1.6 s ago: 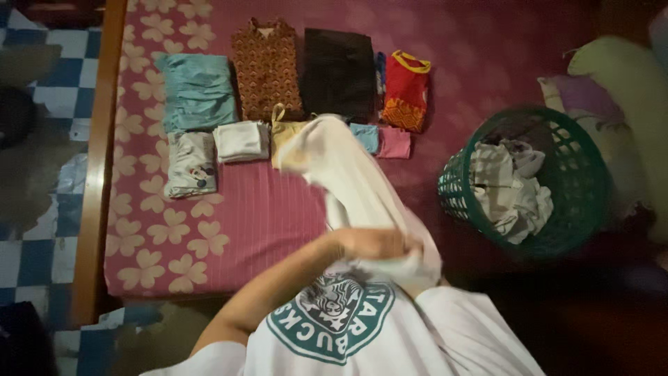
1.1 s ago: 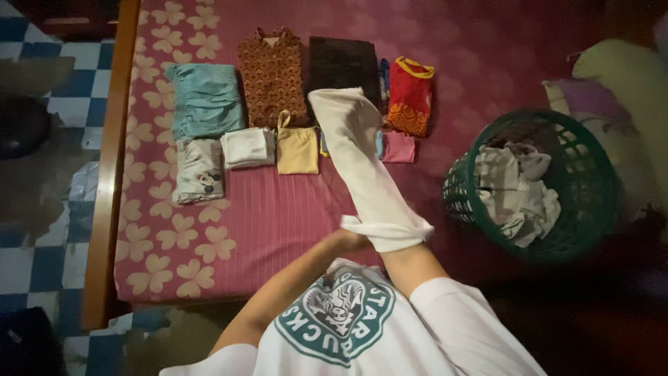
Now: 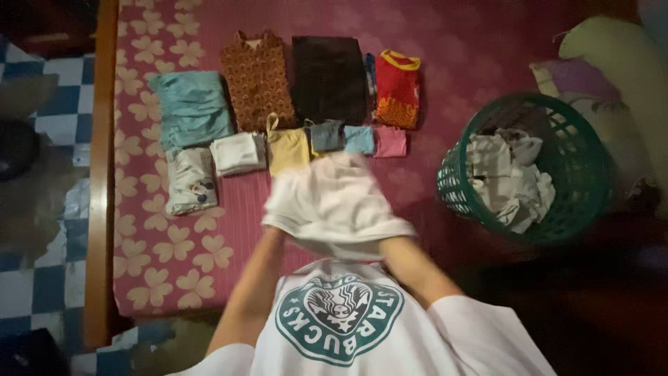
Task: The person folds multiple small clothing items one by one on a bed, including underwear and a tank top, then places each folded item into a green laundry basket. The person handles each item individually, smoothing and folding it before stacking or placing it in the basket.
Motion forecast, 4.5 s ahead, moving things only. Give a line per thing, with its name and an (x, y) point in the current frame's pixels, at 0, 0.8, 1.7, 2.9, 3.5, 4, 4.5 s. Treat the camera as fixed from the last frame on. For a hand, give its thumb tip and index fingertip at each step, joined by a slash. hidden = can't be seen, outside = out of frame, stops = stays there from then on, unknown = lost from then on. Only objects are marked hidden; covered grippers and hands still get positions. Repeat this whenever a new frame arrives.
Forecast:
white tank top: (334, 207) (310, 127) (368, 199) (328, 146) (329, 173) (296, 171) (336, 205)
left hand: (289, 159)/(294, 163) (270, 131)/(257, 115) (411, 298)/(419, 303) (296, 139)/(303, 135) (290, 126)/(311, 129) (283, 125)/(285, 129) (332, 168)/(330, 137)
right hand: (356, 178)/(354, 179) (398, 112)/(400, 97) (346, 165)/(342, 158) (354, 142)/(353, 124) (344, 146)/(353, 134) (308, 182)/(315, 165) (330, 147)/(325, 141)

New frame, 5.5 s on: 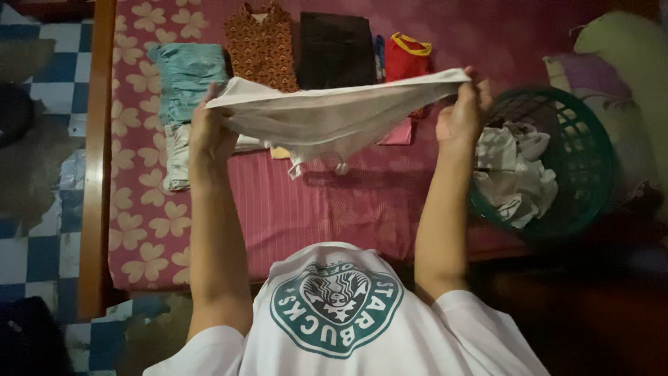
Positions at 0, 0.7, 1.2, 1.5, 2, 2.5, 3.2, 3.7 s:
white tank top: (334, 118) (339, 84) (329, 61) (320, 167) (316, 233) (325, 226) (322, 207) (319, 218)
left hand: (217, 88)/(228, 81) (236, 62)/(241, 63) (168, 42)/(141, 15) (221, 217)/(225, 220) (278, 296)/(271, 300) (299, 162)/(297, 161) (286, 169)/(278, 166) (275, 214)/(275, 222)
right hand: (467, 75)/(468, 72) (459, 77)/(448, 68) (511, 25)/(516, 13) (440, 181)/(431, 178) (346, 269)/(349, 271) (343, 167)/(349, 171) (351, 172)/(358, 170) (364, 207)/(363, 211)

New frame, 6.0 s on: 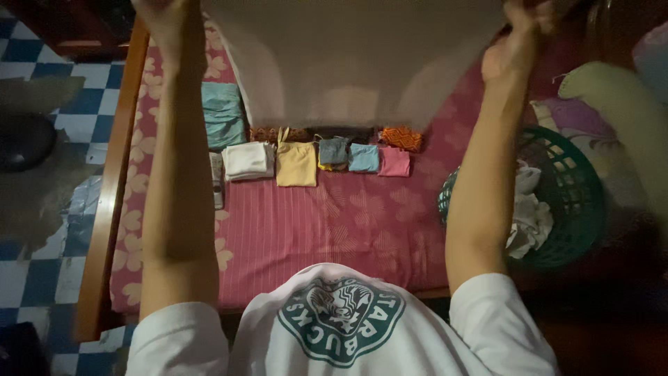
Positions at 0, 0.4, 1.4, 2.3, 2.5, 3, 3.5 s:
white tank top: (350, 61) (349, 64) (327, 150) (353, 136) (347, 137) (337, 180) (318, 190)
left hand: outside outside (324, 93)/(327, 86) (330, 140)/(328, 123) (321, 117)/(315, 114) (321, 162)/(313, 155) (298, 214)/(306, 209)
right hand: (506, 13)/(518, 4) (502, 10)/outside (335, 111)/(342, 103) (369, 104)/(369, 99) (383, 110)/(383, 113) (377, 153)/(380, 156) (365, 216)/(360, 209)

